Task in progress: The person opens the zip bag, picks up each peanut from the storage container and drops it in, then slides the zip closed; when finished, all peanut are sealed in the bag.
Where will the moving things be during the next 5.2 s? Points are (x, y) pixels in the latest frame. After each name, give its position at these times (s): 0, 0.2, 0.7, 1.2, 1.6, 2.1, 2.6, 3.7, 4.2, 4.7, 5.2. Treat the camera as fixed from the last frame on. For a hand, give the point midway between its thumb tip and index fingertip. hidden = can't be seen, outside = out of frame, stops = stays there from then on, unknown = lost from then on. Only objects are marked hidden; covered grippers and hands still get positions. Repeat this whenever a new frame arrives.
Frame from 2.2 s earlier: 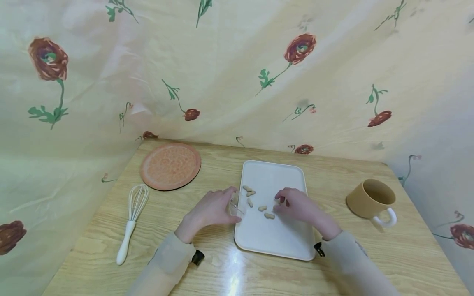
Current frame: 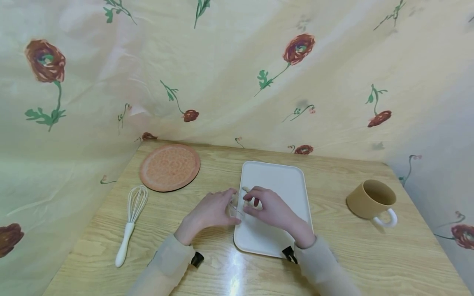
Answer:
peanut in shell: (269, 217) (269, 217) (269, 217) (269, 217) (269, 217) (269, 217) (269, 217) (268, 217) (264, 211) (254, 205) (245, 205)
right hand: (251, 205) (249, 207) (249, 208) (249, 208) (251, 207) (264, 202) (276, 209) (276, 218) (272, 212) (263, 205) (255, 207)

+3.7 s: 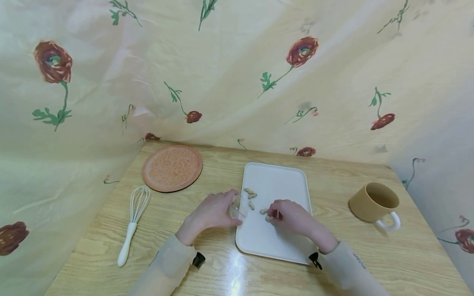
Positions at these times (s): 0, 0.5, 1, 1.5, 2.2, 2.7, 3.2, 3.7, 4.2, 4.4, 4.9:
peanut in shell: (270, 219) (266, 213) (256, 206) (247, 206) (240, 210) hidden hidden hidden hidden hidden hidden
right hand: (278, 219) (274, 214) (265, 207) (257, 208) (252, 209) (255, 207) (267, 198) (275, 202) (272, 211) stops

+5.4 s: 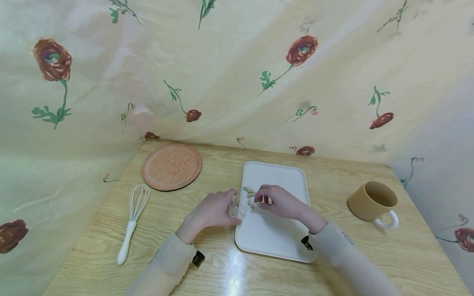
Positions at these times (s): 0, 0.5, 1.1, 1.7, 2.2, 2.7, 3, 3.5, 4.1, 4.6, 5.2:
peanut in shell: (255, 204) (243, 206) hidden hidden hidden hidden hidden hidden hidden hidden hidden
right hand: (264, 205) (253, 207) (250, 208) (251, 206) (257, 203) (258, 205) (258, 206) (258, 206) (259, 202) (254, 207) (251, 208)

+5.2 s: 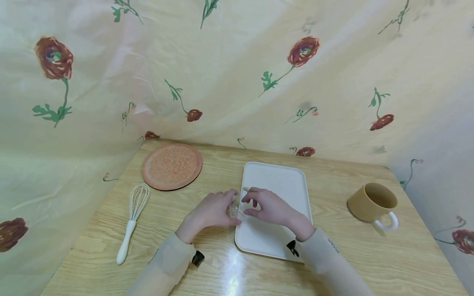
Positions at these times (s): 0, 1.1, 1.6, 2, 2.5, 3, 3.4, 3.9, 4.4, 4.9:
peanut in shell: hidden hidden (251, 195) (251, 195) (252, 194) (252, 195) (251, 197) (247, 199) (244, 208) (241, 210)
right hand: (251, 208) (256, 201) (264, 194) (263, 196) (262, 196) (263, 198) (263, 198) (259, 203) (255, 209) (253, 211)

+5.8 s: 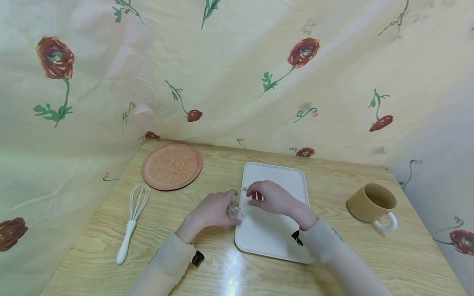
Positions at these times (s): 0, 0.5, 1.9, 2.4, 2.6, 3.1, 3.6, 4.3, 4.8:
peanut in shell: (246, 189) (246, 189) (249, 190) (251, 192) (249, 196) (242, 207) hidden hidden hidden
left hand: (247, 208) (247, 207) (247, 207) (247, 208) (247, 207) (247, 206) (247, 207) (246, 206) (245, 197)
right hand: (256, 201) (257, 190) (257, 192) (259, 193) (257, 197) (252, 208) (251, 210) (251, 207) (251, 202)

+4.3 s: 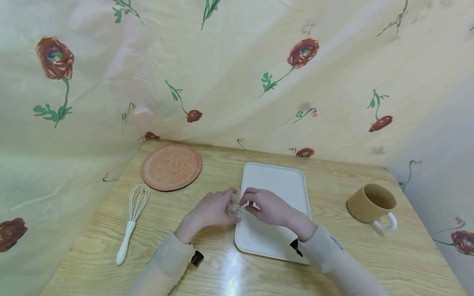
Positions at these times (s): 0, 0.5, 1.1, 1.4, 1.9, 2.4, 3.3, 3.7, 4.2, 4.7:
clear zip bag: (233, 207) (232, 203) (232, 202) (231, 203) (221, 207) (220, 208) (227, 212) stops
left hand: (246, 206) (245, 197) (244, 194) (244, 195) (241, 190) (234, 189) (238, 190) stops
right hand: (251, 208) (251, 202) (246, 206) (244, 207) (244, 203) (245, 197) (243, 188) stops

